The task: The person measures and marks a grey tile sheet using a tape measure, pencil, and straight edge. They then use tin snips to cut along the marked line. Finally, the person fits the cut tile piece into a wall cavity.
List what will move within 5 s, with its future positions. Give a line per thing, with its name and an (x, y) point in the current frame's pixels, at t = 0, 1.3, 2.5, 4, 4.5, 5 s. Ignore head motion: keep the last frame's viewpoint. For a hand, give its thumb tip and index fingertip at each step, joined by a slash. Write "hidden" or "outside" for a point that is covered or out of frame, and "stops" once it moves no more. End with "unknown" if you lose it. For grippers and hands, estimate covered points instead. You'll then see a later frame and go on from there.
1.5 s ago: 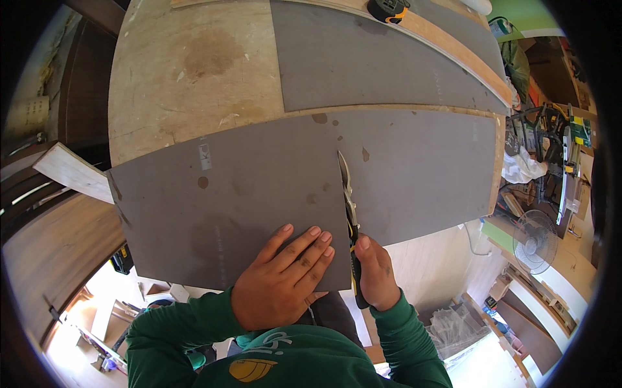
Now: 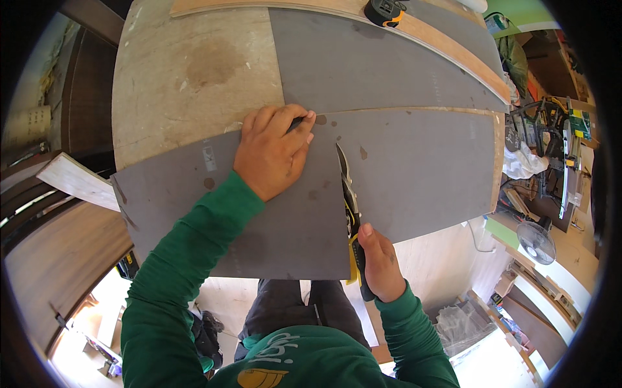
yellow and black tin snips: (352, 211) (352, 206) (351, 198) (349, 184) (348, 181) (346, 180)
left hand: (305, 139)/(313, 119) (297, 133)/(303, 116) stops
right hand: (368, 224)/(354, 249) (367, 217)/(352, 243) (367, 208)/(352, 235) (365, 195)/(349, 223) (365, 192)/(349, 218) (363, 189)/(346, 217)

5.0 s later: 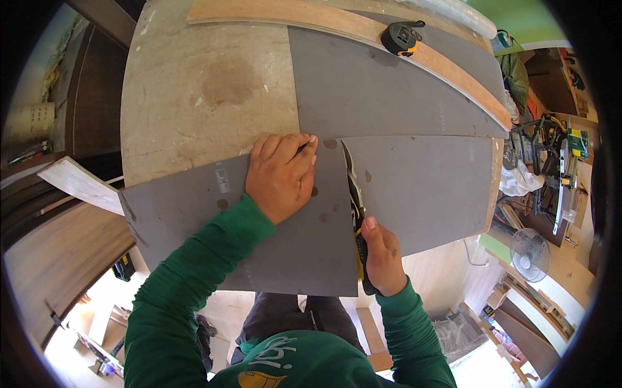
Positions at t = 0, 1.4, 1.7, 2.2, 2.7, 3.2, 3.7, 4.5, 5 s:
yellow and black tin snips: (356, 206) (396, 127) (402, 133) (402, 133) (402, 133) (402, 133) (402, 133) (402, 133) hidden
grey sheet piece with brown woodgrain face: (239, 216) (253, 229) (254, 204) hidden (241, 214) hidden hidden outside outside
left hand: (308, 159)/(318, 141) (229, 250)/(218, 236) (170, 238)/(141, 222) unknown
right hand: (371, 216)/(353, 239) (385, 154)/(430, 128) (364, 240)/(386, 211) (387, 300)/(392, 288) (382, 288)/(384, 286) (411, 268)/(416, 275) (365, 340)/(360, 331) outside outside/(148, 384)

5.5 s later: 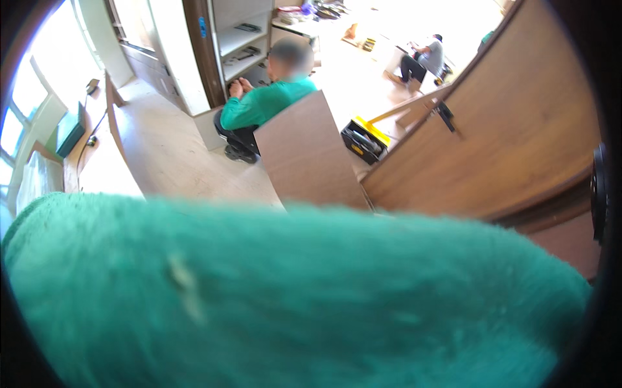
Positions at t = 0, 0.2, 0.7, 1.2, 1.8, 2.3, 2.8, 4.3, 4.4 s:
grey sheet piece with brown woodgrain face: (309, 160) (290, 185) (232, 182) (189, 153) (174, 101) (165, 90) (158, 76) outside outside
left hand: (311, 224)/(317, 206) (292, 202)/(297, 183) (166, 148)/(169, 133) (144, 107)/(142, 98) (156, 151)/(159, 155) (163, 118)/(168, 125) (150, 98)/(153, 100) outside outside
right hand: (358, 231)/(364, 221) (335, 235)/(340, 226) (277, 205)/(281, 197) (227, 159)/(229, 156) (205, 98)/(205, 98) (189, 86)/(187, 84) (171, 73)/(174, 72) unknown

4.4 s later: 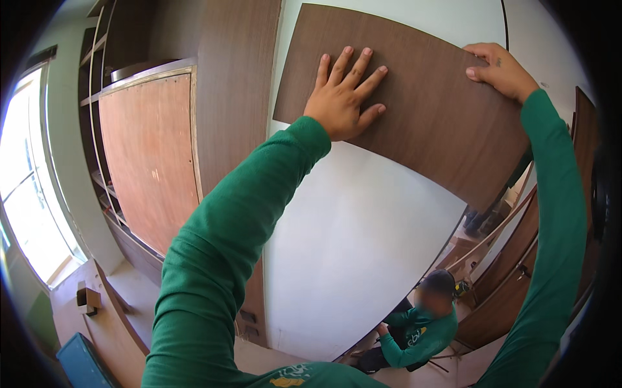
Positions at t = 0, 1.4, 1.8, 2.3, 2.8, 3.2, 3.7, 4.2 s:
grey sheet piece with brown woodgrain face: (408, 97) (418, 80) (422, 82) (396, 72) (400, 68) stops
left hand: (384, 110)/(386, 71) (357, 81)/(359, 43) (359, 75)/(361, 39) (363, 77)/(365, 40) (400, 135)/(409, 104) (406, 127)/(408, 93) (387, 82)/(389, 49) (389, 81)/(389, 49)
right hand: (471, 75)/(462, 61) (476, 122)/(486, 133) (487, 121)/(499, 114) (452, 85)/(465, 56) (426, 88)/(437, 59) (423, 93)/(438, 60) (418, 95)/(437, 61) (466, 100)/(493, 78)

